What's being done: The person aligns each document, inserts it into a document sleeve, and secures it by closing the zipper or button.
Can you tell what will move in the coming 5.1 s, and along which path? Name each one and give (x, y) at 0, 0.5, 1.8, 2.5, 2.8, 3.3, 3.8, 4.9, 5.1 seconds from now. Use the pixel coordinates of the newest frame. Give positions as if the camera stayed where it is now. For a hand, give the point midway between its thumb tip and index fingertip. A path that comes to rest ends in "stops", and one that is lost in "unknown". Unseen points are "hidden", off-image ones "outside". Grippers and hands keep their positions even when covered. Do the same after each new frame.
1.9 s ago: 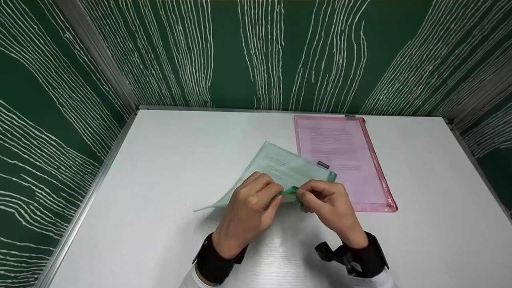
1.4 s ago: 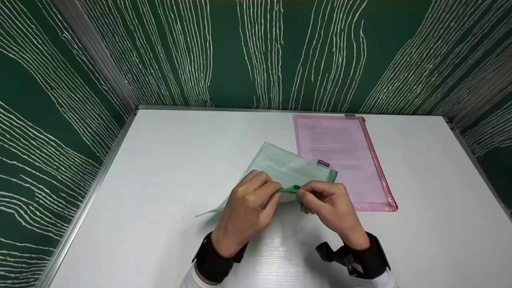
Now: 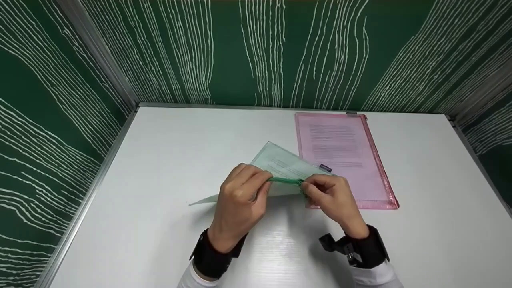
left hand: (283, 178) (281, 176) (272, 172) (268, 171) (267, 170) (267, 171) (263, 169) stops
right hand: (313, 188) (314, 186) (317, 182) (320, 181) (323, 180) (326, 178) (327, 177) (332, 174) (333, 173)

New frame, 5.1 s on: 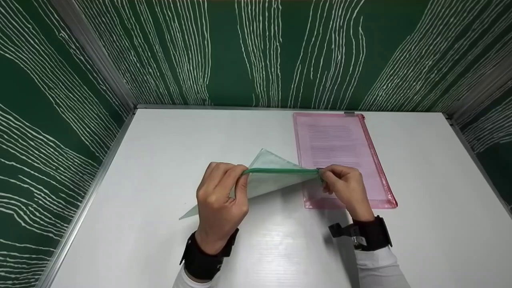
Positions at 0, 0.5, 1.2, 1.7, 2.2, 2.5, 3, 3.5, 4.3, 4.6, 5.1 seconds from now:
left hand: (259, 170) (256, 169) (252, 167) (249, 167) stops
right hand: (331, 173) (332, 173) (334, 172) (336, 172) (339, 172) (340, 172) (343, 172) stops

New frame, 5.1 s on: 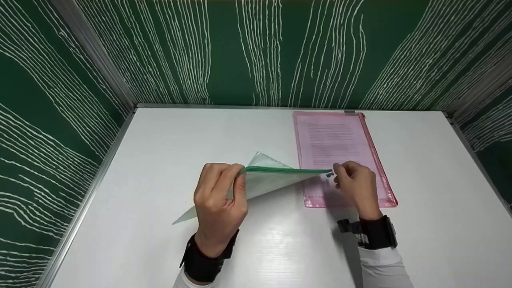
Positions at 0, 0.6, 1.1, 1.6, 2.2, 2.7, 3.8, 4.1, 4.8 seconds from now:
green mesh zipper document sleeve with papers inside: (263, 180) (268, 181) (265, 192) (279, 199) (297, 180) (295, 169) (291, 159) (282, 152) (268, 150)
left hand: (255, 168) (273, 180) (304, 204) (332, 224) (309, 200) (257, 159) (258, 161) (252, 157) (240, 154)
right hand: (344, 169) (317, 184) (314, 181) (317, 176) (333, 162) (344, 156) (344, 154) (330, 168) (319, 182)

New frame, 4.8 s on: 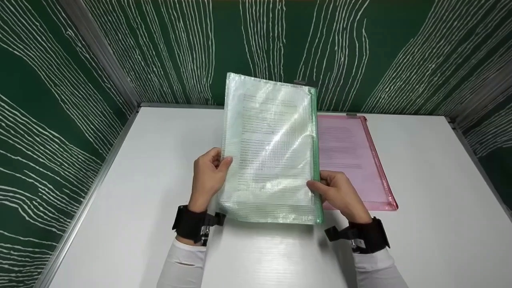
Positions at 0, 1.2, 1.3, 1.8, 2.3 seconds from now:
green mesh zipper document sleeve with papers inside: (270, 152) (254, 152) (253, 153) (252, 157) (253, 160)
left hand: (242, 155) (229, 150) (228, 151) (229, 154) (228, 156)
right hand: (319, 184) (302, 173) stops

